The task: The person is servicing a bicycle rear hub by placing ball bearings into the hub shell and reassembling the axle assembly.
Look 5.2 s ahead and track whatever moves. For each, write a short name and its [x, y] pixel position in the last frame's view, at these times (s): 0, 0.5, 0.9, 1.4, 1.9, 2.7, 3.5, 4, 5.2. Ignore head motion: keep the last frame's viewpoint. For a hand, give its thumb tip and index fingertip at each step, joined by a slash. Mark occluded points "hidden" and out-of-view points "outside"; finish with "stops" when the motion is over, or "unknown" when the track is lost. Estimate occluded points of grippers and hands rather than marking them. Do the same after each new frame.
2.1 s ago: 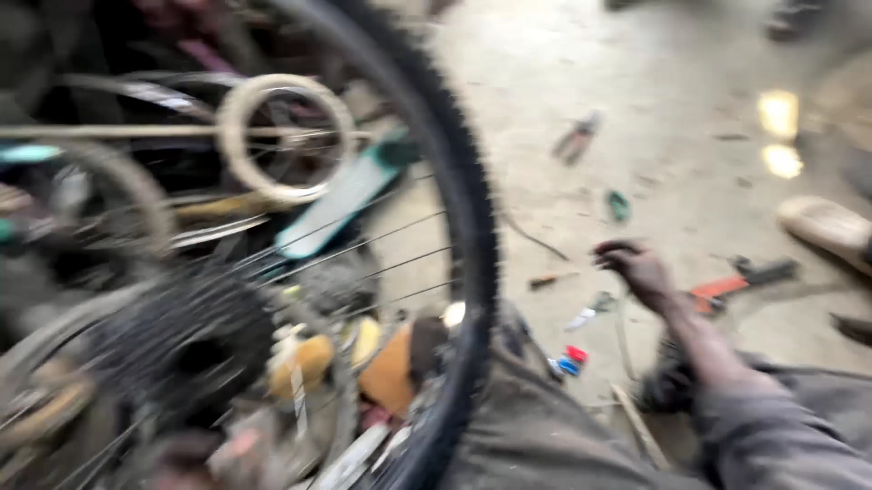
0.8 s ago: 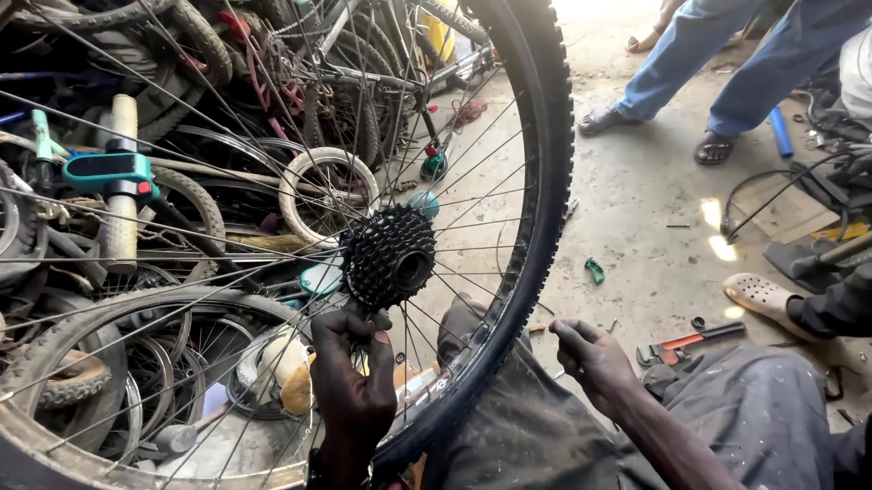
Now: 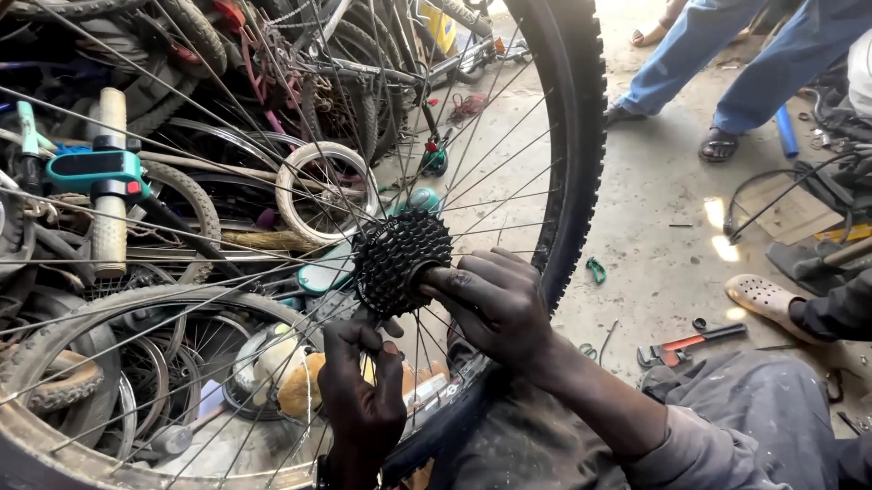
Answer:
bicycle rear wheel with black knobby tire and sprocket cluster: [396, 259] [400, 258] [394, 263] [393, 263] [394, 264] [410, 248] [411, 245] [408, 255] [419, 255]
left hand: [389, 353]/[376, 347] [388, 357]/[378, 345] [378, 352]/[366, 347] [380, 356]/[371, 350] [381, 361]/[372, 355] [396, 308]/[360, 284] [385, 296]/[359, 240] [383, 298]/[349, 248] [394, 310]/[364, 248]
right hand: [428, 288]/[425, 280] [452, 306]/[438, 286] [448, 303]/[430, 290] [451, 309]/[436, 292] [458, 309]/[446, 292] [588, 357]/[570, 344] [560, 379]/[543, 373] [566, 372]/[550, 365] [457, 293]/[462, 283]

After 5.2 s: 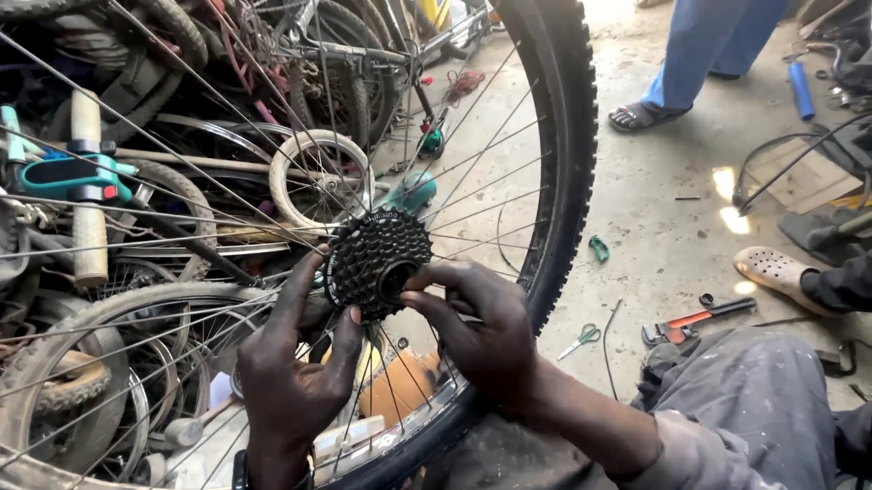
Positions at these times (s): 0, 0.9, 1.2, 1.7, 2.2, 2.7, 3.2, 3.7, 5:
left hand: [350, 317]/[313, 253] [349, 320]/[313, 257] [350, 319]/[313, 257] [350, 324]/[315, 256] [351, 326]/[314, 259] [349, 322]/[315, 257] [335, 309]/[309, 260] [354, 324]/[336, 273] [348, 262]/[315, 233]
right hand: [412, 298]/[417, 288] [408, 291]/[412, 287] [423, 300]/[415, 288] [419, 300]/[416, 294] [432, 312]/[419, 302] [461, 308]/[442, 296] [584, 371]/[565, 364] [570, 383]/[550, 371] [540, 330]/[525, 326]

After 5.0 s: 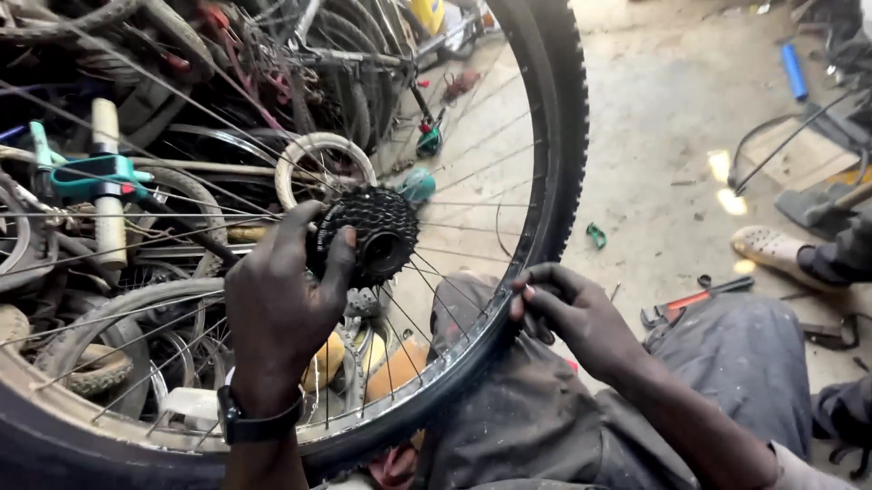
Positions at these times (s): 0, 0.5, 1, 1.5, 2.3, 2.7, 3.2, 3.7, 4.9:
bicycle rear wheel with black knobby tire and sprocket cluster: [364, 234] [355, 238] [351, 237] [341, 240] [340, 235] [344, 237] [355, 249] [358, 256] [363, 233]
left hand: [343, 228]/[312, 205] [309, 229]/[302, 215] [307, 228]/[302, 218] [309, 229]/[298, 218] [316, 230]/[303, 216] [321, 228]/[307, 216] [321, 250]/[304, 227] [324, 259]/[307, 233] [338, 219]/[322, 207]
right hand: [530, 292]/[516, 290] [488, 304]/[486, 311] [434, 283]/[429, 275] [376, 271]/[359, 256] [383, 263]/[374, 257] [385, 270]/[387, 273] [384, 290]/[381, 274] [381, 302]/[381, 282] [545, 310]/[524, 303]

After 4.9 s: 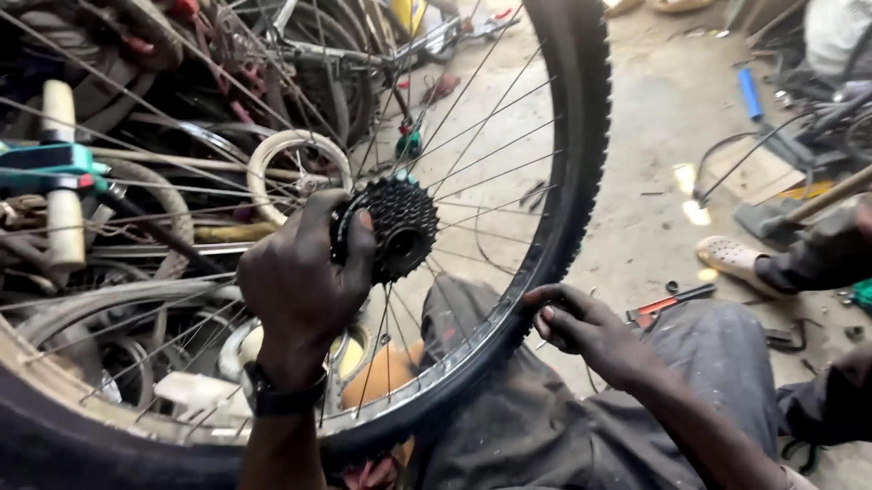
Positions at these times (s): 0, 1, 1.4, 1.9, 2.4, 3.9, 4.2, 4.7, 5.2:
bicycle rear wheel with black knobby tire and sprocket cluster: [381, 227] [370, 227] [374, 223] [387, 221] [389, 230] [409, 242] [411, 242] stops
left hand: [357, 211]/[339, 199] [335, 219]/[325, 204] [342, 210]/[328, 194] [368, 213]/[349, 197] [376, 219]/[354, 198] [395, 233]/[374, 209] [395, 231]/[375, 208] [397, 227]/[376, 204] [399, 224]/[378, 203]
right hand: [548, 310]/[527, 303] [565, 323]/[563, 328] [568, 323]/[557, 327] [423, 262]/[421, 253] [424, 258]/[421, 256] [449, 293]/[448, 276] [443, 291]/[446, 272] [439, 283]/[443, 267] [443, 292]/[445, 266]

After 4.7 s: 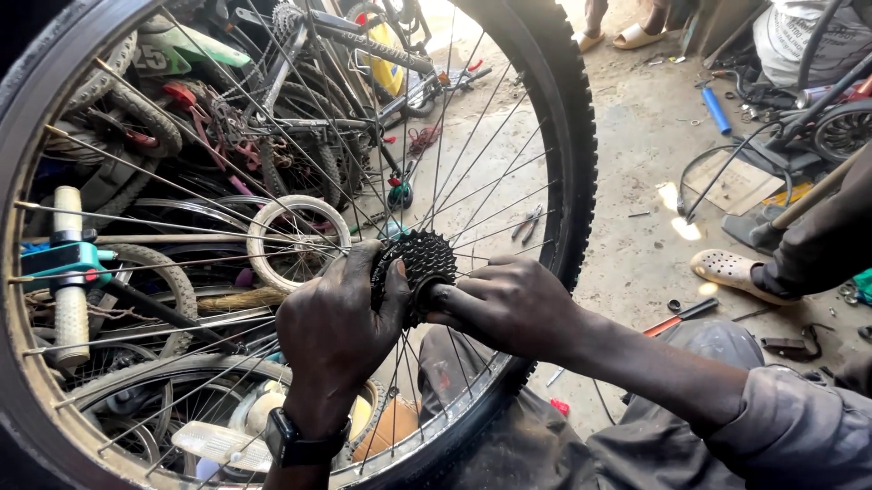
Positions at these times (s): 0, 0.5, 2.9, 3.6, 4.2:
bicycle rear wheel with black knobby tire and sprocket cluster: [410, 274] [415, 273] [460, 271] [415, 288] [354, 315]
left hand: [398, 264]/[378, 246] [400, 262]/[380, 246] [401, 362]/[395, 335] [344, 354]/[379, 318] [269, 356]/[289, 344]
right hand: [440, 310]/[442, 296] [444, 318]/[444, 295] [507, 198]/[525, 251] [486, 198]/[453, 245] [447, 251]/[437, 273]

